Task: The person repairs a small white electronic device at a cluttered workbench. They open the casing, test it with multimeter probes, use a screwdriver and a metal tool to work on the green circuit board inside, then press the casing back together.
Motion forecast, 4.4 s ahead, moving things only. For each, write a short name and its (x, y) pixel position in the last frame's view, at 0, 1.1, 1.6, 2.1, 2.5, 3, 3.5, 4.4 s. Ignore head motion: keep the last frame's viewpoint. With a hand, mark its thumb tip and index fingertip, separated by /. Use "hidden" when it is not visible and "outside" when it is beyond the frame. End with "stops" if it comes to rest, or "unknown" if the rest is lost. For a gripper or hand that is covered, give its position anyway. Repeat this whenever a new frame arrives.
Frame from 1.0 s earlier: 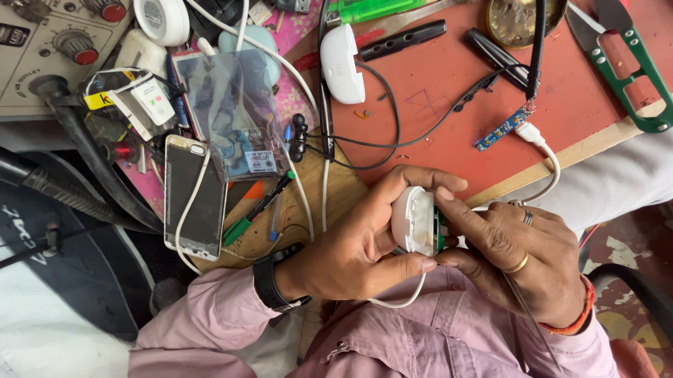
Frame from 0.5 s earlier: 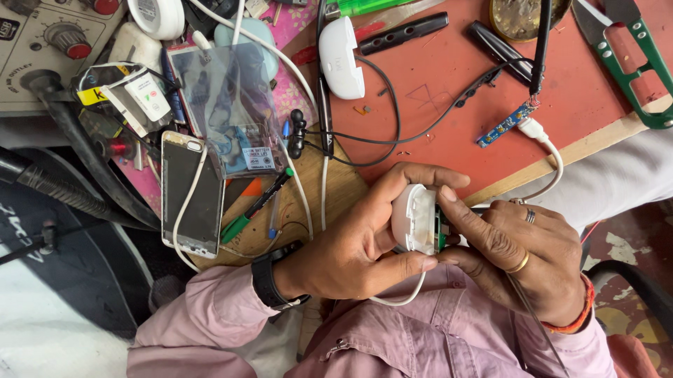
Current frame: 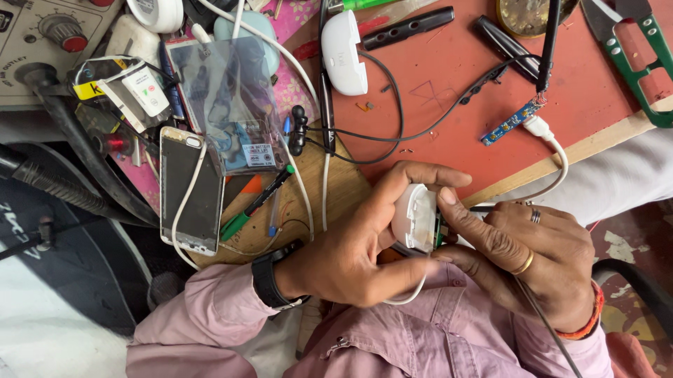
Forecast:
white earbud case with green circuit board: (417, 218) (419, 224) (418, 228) (416, 238) (417, 240) (421, 241) (456, 224) (455, 227)
long thin metal tool: (542, 315) (595, 245) (599, 238) (592, 224) (561, 223) (527, 222) (607, 206) (581, 240)
left hand: (434, 267)/(452, 186) (432, 259)/(453, 196) (428, 270)/(454, 196) (412, 277)/(460, 171) (408, 283)/(455, 153) (401, 285)/(452, 162) (448, 305)/(465, 204) (440, 267)/(447, 195)
right hand: (435, 253)/(453, 192) (450, 238)/(450, 203) (447, 243)/(450, 205) (447, 249)/(443, 194) (447, 256)/(430, 206) (445, 250)/(425, 217) (493, 233)/(482, 189) (473, 242)/(493, 175)

